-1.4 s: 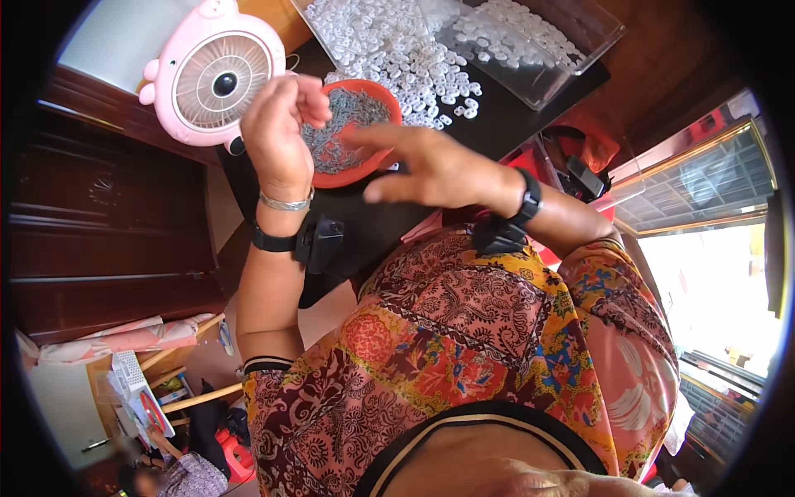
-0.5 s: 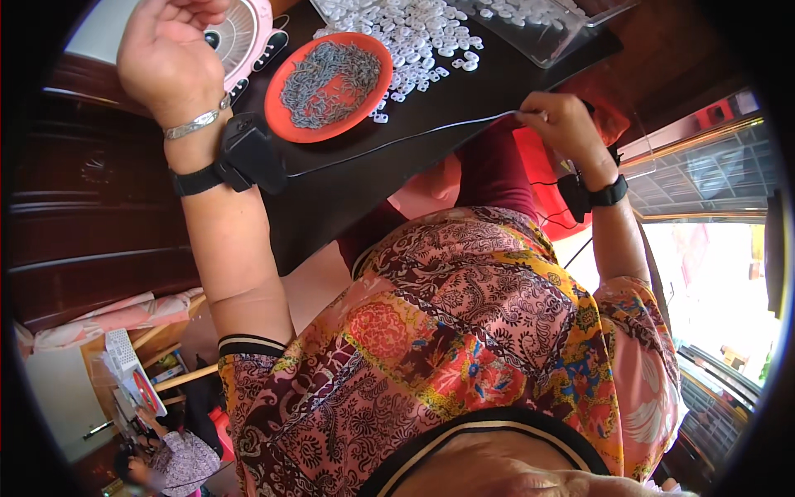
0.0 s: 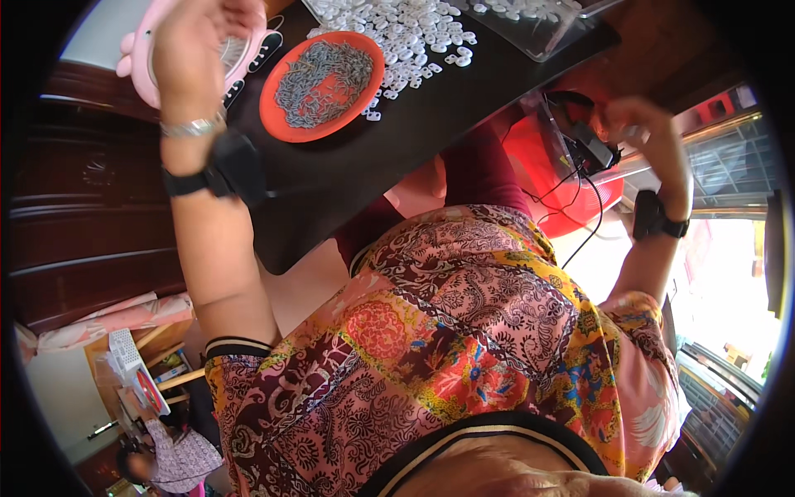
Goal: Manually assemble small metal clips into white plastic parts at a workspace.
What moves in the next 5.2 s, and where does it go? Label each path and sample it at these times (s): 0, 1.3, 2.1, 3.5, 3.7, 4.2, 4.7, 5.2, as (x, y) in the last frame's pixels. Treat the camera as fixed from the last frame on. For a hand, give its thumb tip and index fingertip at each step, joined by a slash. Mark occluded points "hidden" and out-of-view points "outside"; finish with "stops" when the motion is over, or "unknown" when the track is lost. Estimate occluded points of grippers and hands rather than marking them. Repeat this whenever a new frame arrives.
orange plate of metal clips: (322, 86) (312, 146) (301, 147) (276, 158) stops
small white plastic part: hidden hidden (384, 103) (277, 198) (289, 194) (303, 191) (309, 192) (253, 173)
left hand: outside (305, 225)/(304, 215) (314, 209)/(316, 201) (276, 203)/(296, 206) (293, 200)/(298, 203) (304, 196)/(305, 203) (311, 197)/(313, 204) (250, 177)/(264, 179)
right hand: (618, 133)/(611, 112) (472, 83)/(471, 79) (391, 104)/(389, 101) (326, 150)/(314, 145) (324, 153)/(316, 148) (322, 137)/(315, 137) (336, 165)/(332, 161) (324, 160)/(313, 160)

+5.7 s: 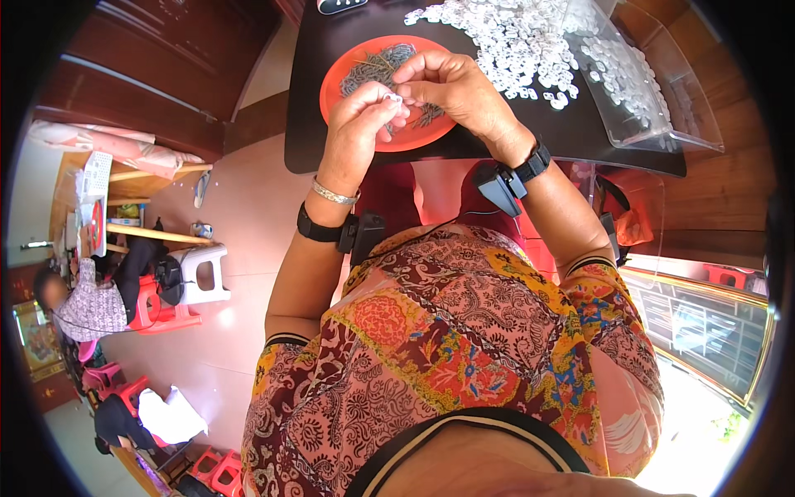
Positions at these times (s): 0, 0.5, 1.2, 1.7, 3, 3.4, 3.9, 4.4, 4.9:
small white plastic part: (394, 98) (366, 94) (394, 109) (376, 90) (401, 102) (391, 90) (383, 89) (383, 96) (423, 145)
small metal clip: (404, 101) (396, 98) (399, 105) (401, 87) (406, 100) (398, 91) (398, 85) (407, 72) (434, 142)
left hand: (390, 99)/(401, 109) (361, 95)/(372, 108) (390, 114)/(392, 115) (372, 94)/(373, 98) (398, 104)/(397, 109) (388, 93)/(395, 103) (380, 93)/(388, 103) (379, 98)/(385, 113) (417, 145)/(419, 157)
right hand: (404, 90)/(397, 85) (405, 94)/(398, 84) (396, 108)/(388, 103) (410, 90)/(405, 82) (408, 107)/(402, 101) (405, 97)/(398, 90) (410, 82)/(405, 83) (413, 76)/(422, 82) (447, 139)/(443, 142)

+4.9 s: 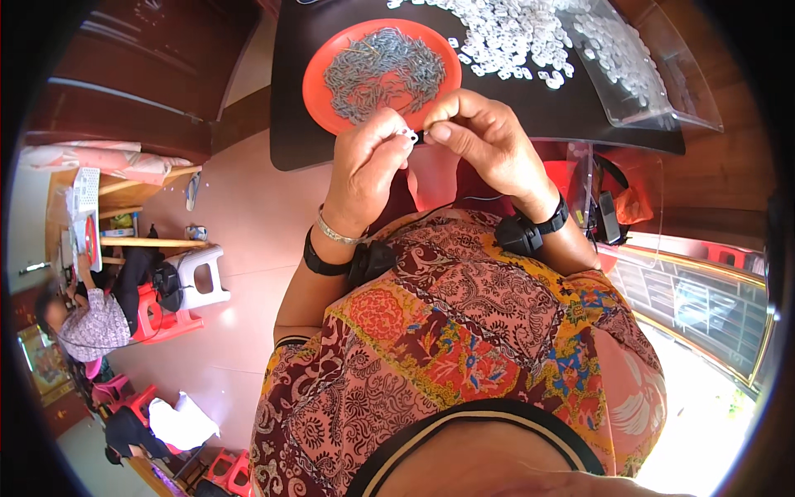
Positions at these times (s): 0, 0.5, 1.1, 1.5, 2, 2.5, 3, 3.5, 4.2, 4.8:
small white plastic part: (410, 135) (420, 145) (418, 150) (423, 154) (427, 154) (430, 153) (425, 133) (418, 128) (427, 136) (433, 140)
small metal clip: (421, 132) (424, 138) (422, 147) (431, 147) (435, 148) (439, 148) (430, 134) (421, 120) (433, 127) (438, 133)
small white plastic part: hidden hidden hidden hidden (543, 80) (539, 90) (434, 120) (432, 123) (452, 119) (446, 124)
left hand: (404, 137)/(406, 149) (416, 149)/(412, 160) (422, 156)/(407, 171) (421, 157)/(418, 167) (426, 159)/(422, 168) (429, 158)/(427, 168) (422, 135)/(433, 147) (411, 130)/(424, 143) (423, 138)/(425, 154) (429, 140)/(426, 161)
right hand: (435, 128)/(431, 131) (435, 140)/(432, 140) (432, 147)/(436, 148) (539, 79)/(539, 73) (547, 83)/(548, 77) (539, 92)/(542, 82) (444, 113)/(436, 108) (449, 123)/(439, 113) (458, 116)/(446, 111) (458, 124)/(443, 115)

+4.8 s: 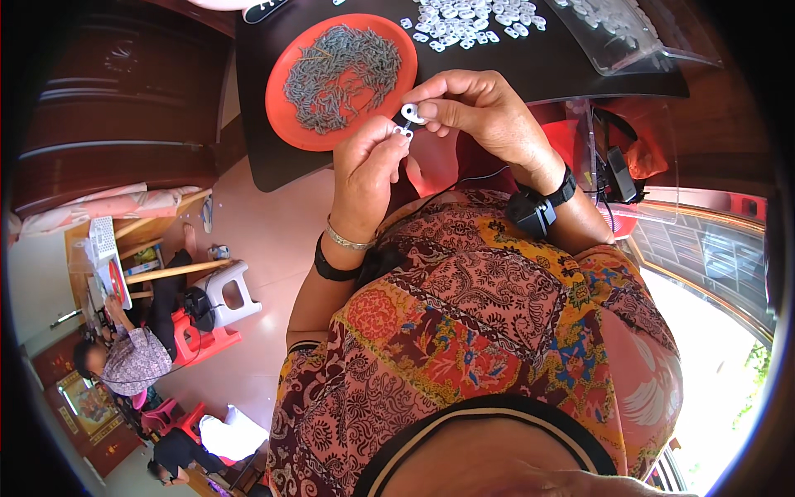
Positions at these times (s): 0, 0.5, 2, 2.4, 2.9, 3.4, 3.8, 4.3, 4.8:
small white plastic part: (412, 113) (403, 120) (413, 134) hidden hidden hidden hidden hidden hidden
small white plastic part: hidden hidden hidden hidden hidden hidden (434, 88) (385, 139) (363, 146)
left hand: (399, 134)/(401, 155) (403, 137)/(404, 155) (392, 133)/(413, 142) (392, 129)/(418, 129) (403, 135)/(425, 140) (408, 139)/(428, 146) (406, 123)/(420, 126) (387, 143)/(392, 154) (361, 149)/(372, 158)
right hand: (424, 111)/(407, 104) (418, 120)/(404, 113) (412, 145)/(401, 123) (501, 29)/(498, 12) outside (503, 34)/(505, 30) (442, 79)/(445, 91) (402, 131)/(409, 134) (382, 67)/(378, 63)

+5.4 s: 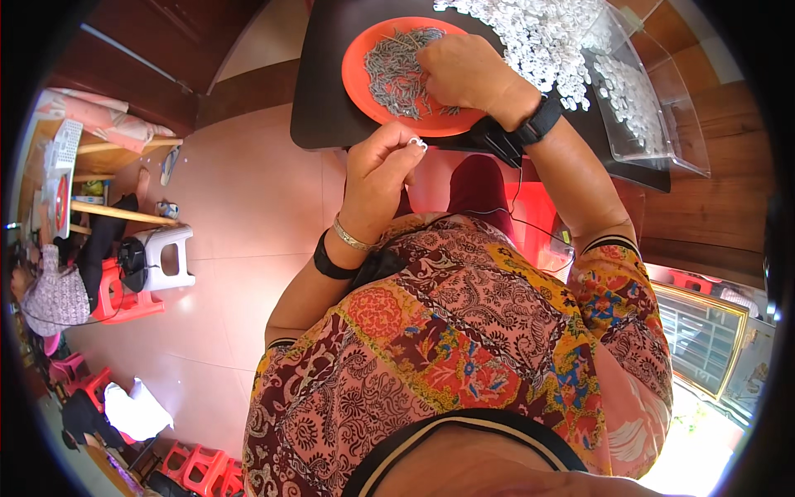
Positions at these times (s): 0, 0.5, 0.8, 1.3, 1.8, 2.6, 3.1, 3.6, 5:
small white plastic part: (417, 143) (412, 135) (409, 127) (418, 136) (420, 139) (420, 140) (422, 145) (421, 135) (424, 139)
small metal clip: hidden hidden (426, 100) (418, 127) (418, 129) (417, 128) (418, 127) stops
left hand: (417, 147)/(420, 157) (408, 136)/(414, 148) (407, 129)/(412, 143) (417, 136)/(417, 152) (418, 143)/(416, 157) (418, 142)/(416, 157) (420, 146)/(411, 164) (413, 136)/(414, 152) (420, 143)/(419, 157)
right hand: (436, 74)/(437, 69) (427, 77)/(426, 71) (435, 100)/(433, 105) (424, 123)/(427, 134) (425, 127)/(429, 131) (423, 127)/(424, 135) (421, 133)/(428, 141) (429, 119)/(425, 141) (427, 122)/(435, 139)

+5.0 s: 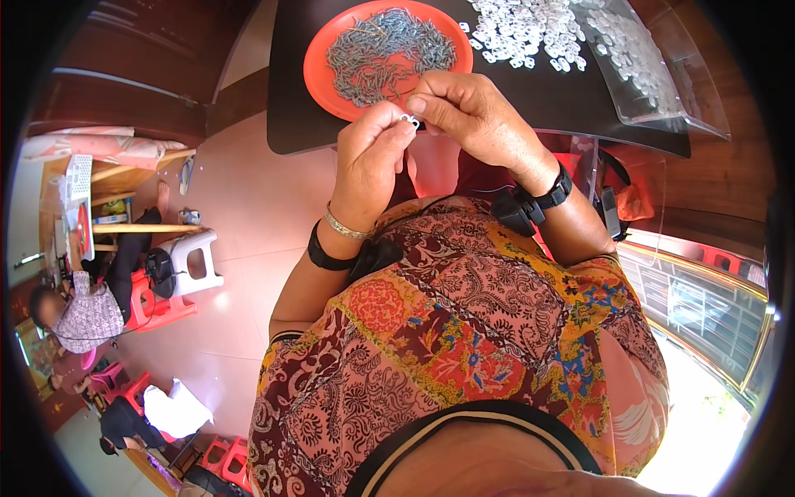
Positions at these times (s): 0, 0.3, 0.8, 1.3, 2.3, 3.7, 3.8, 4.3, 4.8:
small white plastic part: (411, 121) (411, 120) (415, 123) (417, 122) (393, 89) (388, 97) stops
small metal clip: (409, 112) (413, 110) (410, 115) (406, 104) (395, 81) (391, 86) (390, 89) stops
left hand: (408, 125)/(410, 139) (409, 123)/(413, 136) (411, 125)/(411, 141) (414, 124)/(411, 140) (390, 92)/(392, 108) (381, 99)/(386, 112) (381, 99)/(387, 114) (382, 102)/(388, 117) (385, 104)/(390, 119)
right hand: (410, 103)/(423, 119) (414, 96)/(425, 119) (413, 106)/(423, 121) (414, 112)/(429, 117) (403, 80)/(401, 86) (398, 78)/(396, 89) (395, 81)/(395, 97) (395, 82)/(400, 101) (395, 85)/(404, 103)

